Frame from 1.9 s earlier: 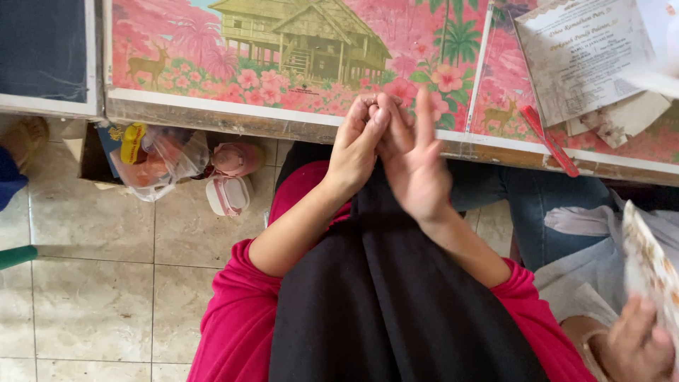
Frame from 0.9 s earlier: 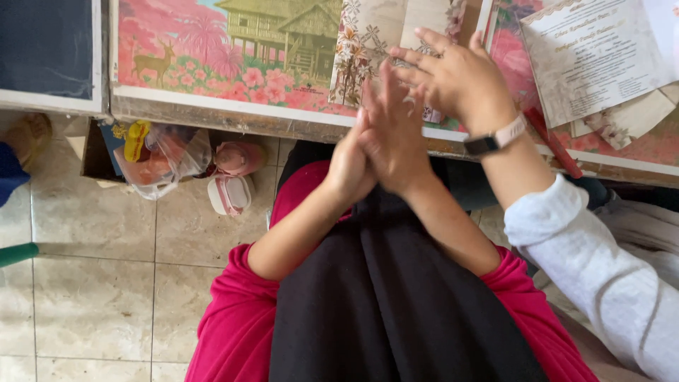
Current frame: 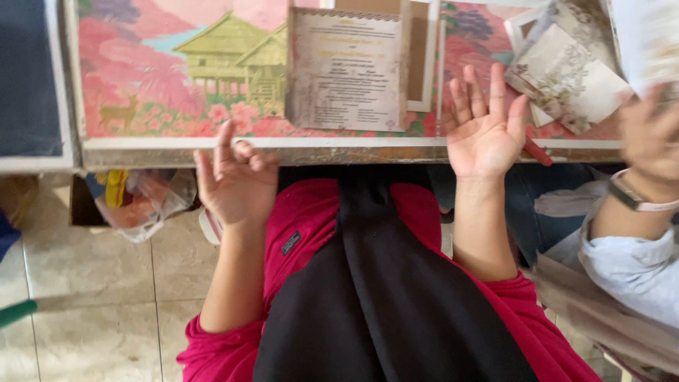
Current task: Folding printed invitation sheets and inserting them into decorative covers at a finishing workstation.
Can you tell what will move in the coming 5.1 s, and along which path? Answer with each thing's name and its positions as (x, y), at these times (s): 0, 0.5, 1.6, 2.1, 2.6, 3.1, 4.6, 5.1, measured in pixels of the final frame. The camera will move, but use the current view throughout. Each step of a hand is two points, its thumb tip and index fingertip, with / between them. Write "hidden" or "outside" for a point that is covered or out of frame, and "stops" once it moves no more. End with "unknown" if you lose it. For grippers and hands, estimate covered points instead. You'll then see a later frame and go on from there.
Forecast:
floral gatefold invitation card: (347, 70) (347, 70) (354, 141) (358, 96) (350, 99) (344, 98) (147, 97) (79, 127)
white-bordered brown cover board: (416, 55) (416, 55) (416, 55) (416, 55) (416, 55) (416, 55) (432, 17) (374, 72)
left hand: (202, 153)/(232, 124) (209, 139)/(230, 121) (313, 125)/(312, 134) (310, 130)/(299, 127) (302, 127)/(299, 119) (276, 125)/(281, 108) (119, 164)/(117, 130) (109, 168)/(101, 125)
right hand: (524, 97)/(495, 66) (522, 89)/(499, 62) (426, 113)/(429, 116) (411, 127)/(422, 120) (407, 127)/(418, 118) (416, 120)/(414, 116) outside (476, 74)/(474, 47)

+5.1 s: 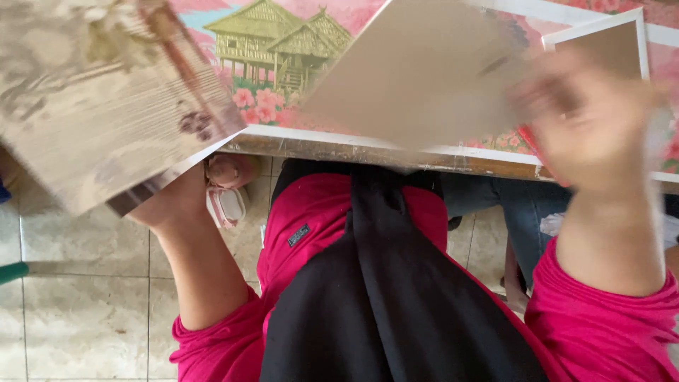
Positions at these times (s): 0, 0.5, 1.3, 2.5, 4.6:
floral gatefold invitation card: (111, 95) (306, 76) (369, 100) (395, 216) (264, 126)
left hand: (137, 142)/(132, 95) (242, 124)/(235, 113) (346, 188)/(316, 103) (375, 182)/(380, 154) (196, 137)/(139, 51)
right hand: (526, 88)/(529, 60) (423, 143)/(417, 134) (368, 177)/(364, 168) (406, 147)/(406, 146) (611, 201)/(625, 173)

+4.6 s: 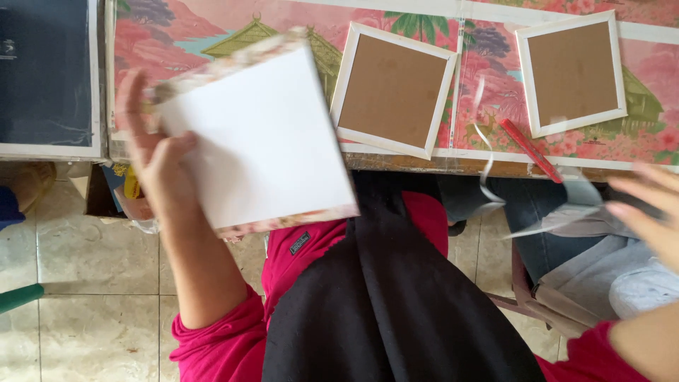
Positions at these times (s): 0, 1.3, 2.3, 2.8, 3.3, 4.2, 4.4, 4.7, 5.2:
floral gatefold invitation card: (258, 136) (417, 126) (409, 148) (396, 165) (401, 107) (388, 66) stops
left hand: (196, 149)/(143, 75) (356, 134)/(348, 100) (357, 152)/(353, 127) (346, 167)/(347, 147) (351, 109)/(354, 83) (339, 75)/(328, 39) stops
right hand: (600, 191)/(610, 163) (465, 128)/(470, 127) (461, 146)/(482, 119) (441, 156)/(443, 140) (443, 99)/(441, 85) (429, 61)/(430, 45) (429, 58)/(430, 37) (429, 58)/(430, 39) (431, 62)/(430, 45)

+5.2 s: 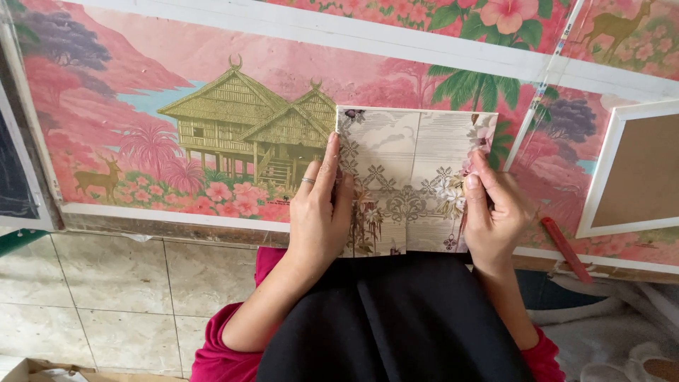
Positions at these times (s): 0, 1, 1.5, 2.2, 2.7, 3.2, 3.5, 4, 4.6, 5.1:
floral gatefold invitation card: (413, 181) (413, 182) (413, 180) (413, 180) (415, 181) (415, 183) (414, 182) (411, 187) (409, 195) (409, 204)
left hand: (346, 176)/(335, 136) (345, 175)/(336, 136) (345, 177)/(336, 135) (346, 174)/(337, 132) (349, 174)/(341, 134) (347, 176)/(338, 137) (349, 178)/(339, 138) (351, 179)/(340, 143) (352, 181)/(333, 164) (354, 189)/(344, 169)
right hand: (473, 174)/(478, 152) (472, 175)/(477, 156) (473, 175)/(478, 154) (473, 176)/(478, 154) (473, 172)/(477, 154) (474, 174)/(476, 154) (468, 173)/(470, 155) (468, 171)/(467, 159) (462, 181)/(472, 184) (464, 188)/(470, 174)

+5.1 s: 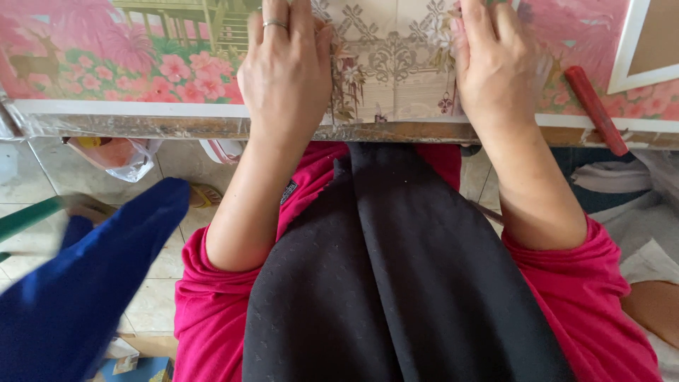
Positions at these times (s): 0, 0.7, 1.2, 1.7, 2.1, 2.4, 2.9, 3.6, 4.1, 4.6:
floral gatefold invitation card: (395, 45) (396, 26) (394, 20) (396, 9) (387, 10) (380, 15) (372, 6) (375, 45) (391, 57) (374, 40)
red utility knife: (595, 110) (595, 110) (524, 115) outside (512, 106) (391, 52) (370, 72) (456, 101) (562, 120) (534, 123)
left hand: (325, 33)/outside (429, 104)/(446, 45) (406, 81)/(426, 40) (403, 76)/(422, 39) (392, 101)/(413, 72) (386, 143)/(397, 137) (373, 154)/(389, 143) (363, 170)/(360, 142) (291, 135)/(211, 117) (300, 114)/(312, 86)
right hand: (461, 14)/outside (557, 50)/(551, 34) (495, 107)/(491, 94) outside (467, 108)/(466, 97) (306, 68)/(306, 65) (274, 85)/(272, 79) (403, 135)/(409, 95) (532, 106)/(558, 104) (544, 124)/(556, 107)

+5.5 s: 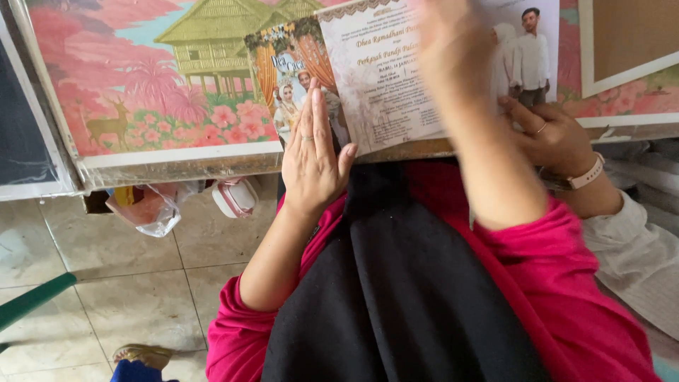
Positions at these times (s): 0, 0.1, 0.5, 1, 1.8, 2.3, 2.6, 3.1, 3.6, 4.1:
floral gatefold invitation card: (395, 76) (400, 72) (409, 78) (407, 76) (372, 52) (367, 47) (357, 38) (366, 49) (444, 42) outside
red utility knife: (471, 111) (466, 109) (448, 104) (479, 105) (450, 100) (405, 95) (376, 92) outside outside hidden
left hand: (356, 146)/(318, 96) (358, 147)/(323, 94) (364, 145)/(338, 91) (374, 132)/(361, 95) (335, 115)/(323, 76) (328, 112)/(317, 74) (310, 118)/(278, 64) (304, 123)/(287, 82) (283, 126)/(262, 99) (307, 120)/(302, 93)

